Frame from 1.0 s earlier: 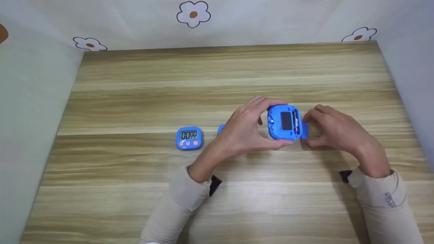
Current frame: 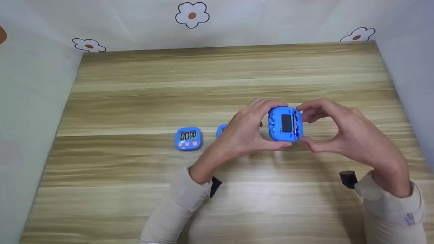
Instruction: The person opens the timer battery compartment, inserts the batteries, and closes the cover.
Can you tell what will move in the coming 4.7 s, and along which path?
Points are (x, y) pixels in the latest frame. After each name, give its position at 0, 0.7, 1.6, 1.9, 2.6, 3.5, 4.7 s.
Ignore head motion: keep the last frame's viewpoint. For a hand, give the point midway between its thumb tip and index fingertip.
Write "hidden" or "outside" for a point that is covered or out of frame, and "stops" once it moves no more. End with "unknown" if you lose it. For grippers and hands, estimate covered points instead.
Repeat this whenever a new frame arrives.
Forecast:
blue digital timer: (285, 124) (282, 122) (281, 116) (282, 118) (281, 118) (283, 125) (275, 133)
blue battery cover: (302, 124) (297, 121) (296, 115) (297, 118) (296, 117) hidden hidden
left hand: (287, 126) (283, 124) (283, 119) (284, 122) (282, 120) (282, 128) (267, 136)
right hand: (299, 130) (297, 126) (300, 116) (301, 119) (299, 119) (280, 132) (280, 138)

